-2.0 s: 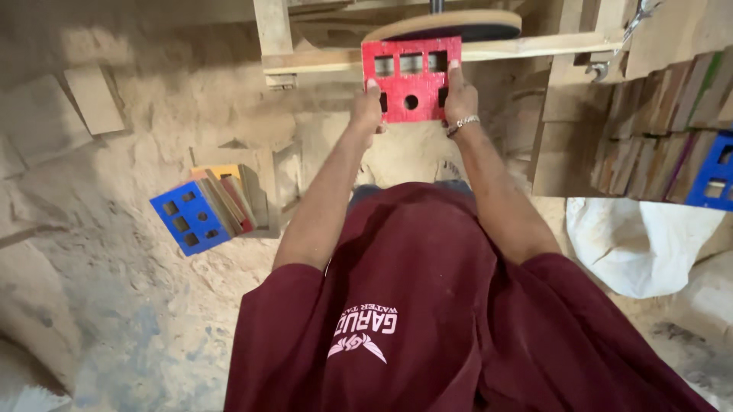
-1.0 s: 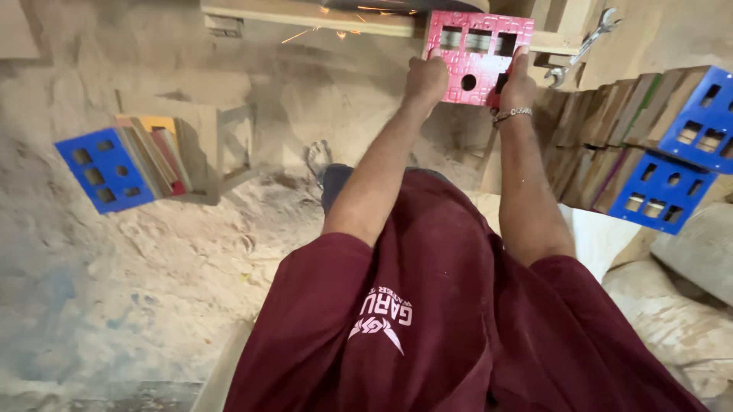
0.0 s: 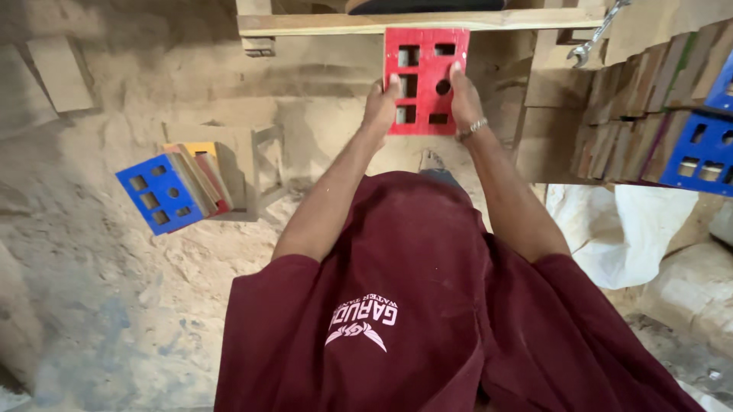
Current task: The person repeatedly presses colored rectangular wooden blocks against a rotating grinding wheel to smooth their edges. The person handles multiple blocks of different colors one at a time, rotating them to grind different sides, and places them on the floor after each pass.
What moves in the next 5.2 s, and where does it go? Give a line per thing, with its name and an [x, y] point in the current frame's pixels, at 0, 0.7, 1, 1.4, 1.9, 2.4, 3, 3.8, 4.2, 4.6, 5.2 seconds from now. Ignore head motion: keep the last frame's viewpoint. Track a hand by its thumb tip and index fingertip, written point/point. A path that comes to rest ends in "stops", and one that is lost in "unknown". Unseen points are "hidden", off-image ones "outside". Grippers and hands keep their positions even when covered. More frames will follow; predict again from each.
red wooden block with cutouts: [424, 81] [411, 74] [429, 75] [448, 64] [475, 131] [576, 190] [698, 195] [708, 176] stops
blue wooden block with cutouts: [159, 195] [159, 195] [159, 195] [159, 195] [159, 195] [159, 195] [159, 195] [159, 195] [96, 219] [96, 199] [400, 121]
left hand: [394, 76]/[401, 79] [381, 62]/[389, 78] [392, 61]/[392, 73] [406, 52]/[406, 67] [420, 145]/[420, 109] [594, 171]/[596, 160] [698, 160]/[698, 139] [247, 215]/[242, 213] [203, 194]/[177, 196] [192, 176]/[179, 182] [381, 132]/[386, 131]
right hand: [456, 64]/[438, 73] [445, 48]/[439, 76] [457, 45]/[447, 77] [471, 39]/[461, 73] [500, 149]/[507, 117] [556, 219]/[610, 199] [665, 195]/[699, 191] [527, 149]/[557, 139] [436, 180]/[440, 165] [435, 179]/[442, 166] [428, 147]/[440, 115]

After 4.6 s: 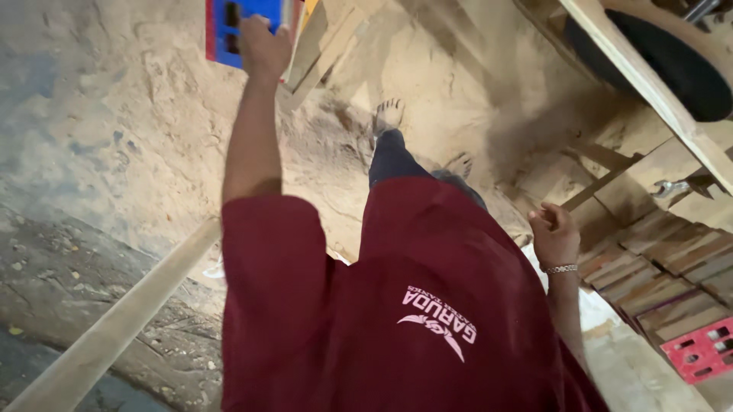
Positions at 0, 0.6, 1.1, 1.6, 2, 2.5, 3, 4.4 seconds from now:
blue wooden block with cutouts: [249, 25] [560, 140] [602, 108] [604, 82] [614, 113] [685, 134] [607, 110] [588, 168]
left hand: [287, 26]/[267, 22] [570, 161]/[566, 158] [610, 101]/[594, 107] [619, 75]/[594, 91] [627, 100]/[594, 99] [689, 116]/[645, 113] [609, 105]/[603, 99] [598, 174]/[608, 139]
right hand: [533, 214]/[546, 205] [589, 203]/[625, 181] [699, 165]/[675, 142] [723, 127]/[664, 129] [721, 151]/[668, 153] outside/[718, 165] [704, 148]/[687, 130] [657, 189]/[692, 181]

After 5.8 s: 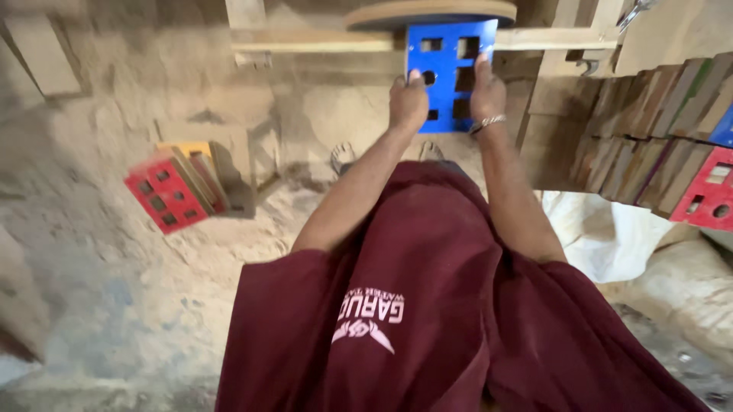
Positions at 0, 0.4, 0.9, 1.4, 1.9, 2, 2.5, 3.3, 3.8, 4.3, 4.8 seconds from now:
blue wooden block with cutouts: [449, 77] [462, 69] [422, 153] [398, 84] [403, 69] [409, 66] [442, 61] [419, 141] [383, 75] [388, 80] [419, 84]
left hand: [417, 69]/[418, 79] [430, 60]/[429, 72] [409, 144]/[404, 116] [365, 77]/[374, 86] [366, 61]/[373, 80] [373, 61]/[379, 81] [408, 54]/[398, 68] [397, 136]/[392, 104] [358, 70]/[363, 86] [362, 78]/[366, 88] [399, 74]/[398, 87]
right hand: [485, 55]/[471, 85] [504, 48]/[489, 80] [450, 129]/[468, 120] [449, 72]/[432, 86] [452, 48]/[433, 77] [459, 49]/[440, 76] [497, 41]/[480, 68] [465, 110]/[483, 87] [422, 57]/[413, 76] [430, 61]/[420, 86] [466, 60]/[463, 88]

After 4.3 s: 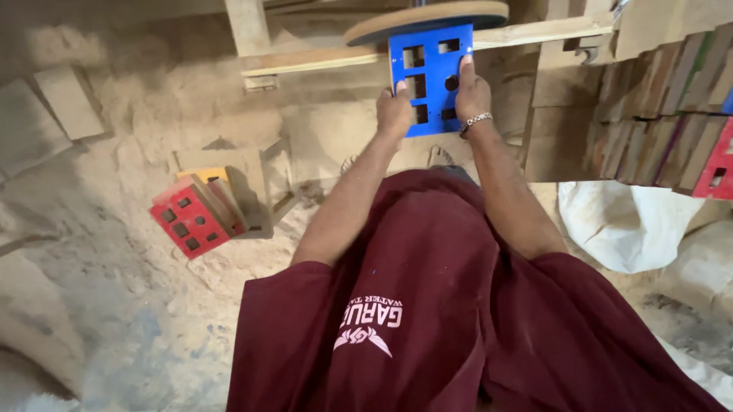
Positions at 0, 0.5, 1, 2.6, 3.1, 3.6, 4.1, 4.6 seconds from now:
blue wooden block with cutouts: [432, 80] [462, 81] [570, 134] hidden hidden hidden [724, 104] [724, 104]
red wooden block with cutouts: [189, 222] [189, 222] [189, 222] [189, 222] [84, 226] [82, 200] [144, 217] [391, 125]
left hand: [401, 83]/[403, 93] [436, 76]/[433, 90] [496, 150]/[506, 113] [300, 204]/[297, 212] [194, 204]/[171, 204] [187, 184]/[181, 188] [306, 157]/[323, 156] [367, 99]/[377, 98]
right hand: [468, 60]/[456, 86] [503, 56]/[498, 85] [589, 158]/[612, 136] unknown

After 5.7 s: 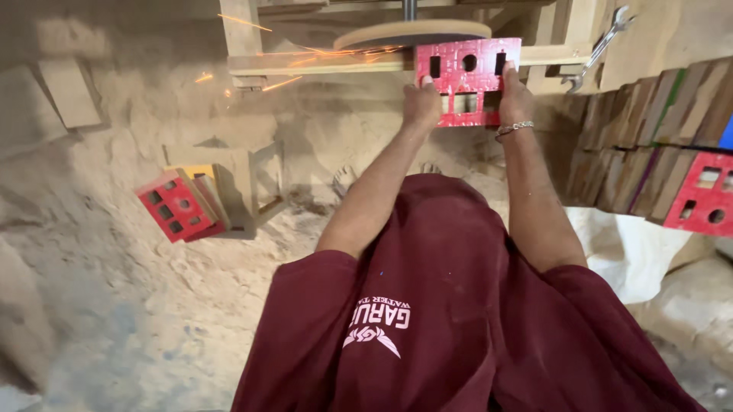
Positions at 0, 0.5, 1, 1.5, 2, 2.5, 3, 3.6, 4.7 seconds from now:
red wooden block with cutouts: [466, 82] [439, 142] [406, 89] [407, 85] [473, 87] [479, 135] [421, 105] [394, 76] [528, 93]
left hand: [427, 76]/[415, 89] [417, 139]/[399, 109] [379, 85]/[381, 92] [382, 80]/[386, 84] [442, 79]/[441, 90] [455, 124]/[421, 89] [386, 110]/[392, 112] [358, 78]/[365, 89] [461, 117]/[458, 93]
right hand: [512, 65]/[501, 80] [465, 120]/[480, 111] [438, 78]/[428, 88] [439, 70]/[439, 94] [506, 70]/[497, 97] [500, 105]/[509, 116] [461, 91]/[453, 95] [435, 63]/[429, 81] [572, 94]/[562, 78]

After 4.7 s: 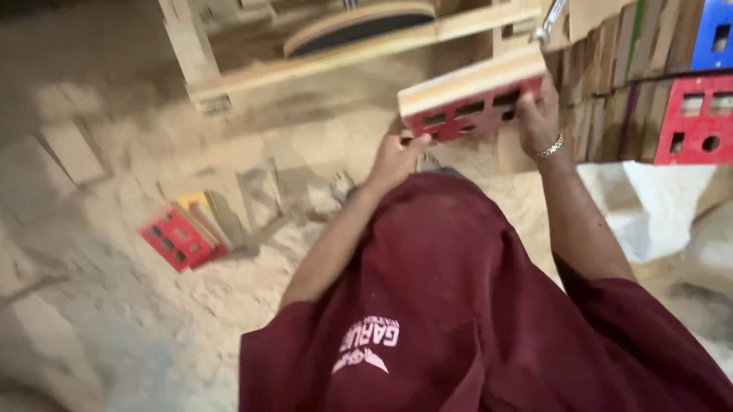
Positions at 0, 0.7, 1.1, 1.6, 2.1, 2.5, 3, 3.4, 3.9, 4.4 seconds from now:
red wooden block with cutouts: [473, 97] [429, 171] [399, 128] [379, 100] [410, 88] [448, 80] [539, 177] [715, 189] outside [714, 177]
left hand: [424, 126]/[418, 102] [401, 197]/[383, 157] [366, 140]/[371, 130] [346, 108]/[356, 107] [377, 92]/[383, 91] [410, 77]/[411, 81] [529, 172]/[540, 147] outside [380, 204]/[378, 214] [317, 269]/[303, 266]
right hand: [525, 85]/[517, 67] [431, 175]/[453, 147] [432, 121]/[419, 123] [407, 87]/[410, 108] [441, 66]/[437, 93] [481, 58]/[470, 88] [529, 226]/[560, 193] [705, 219]/outside [721, 155]/outside unknown

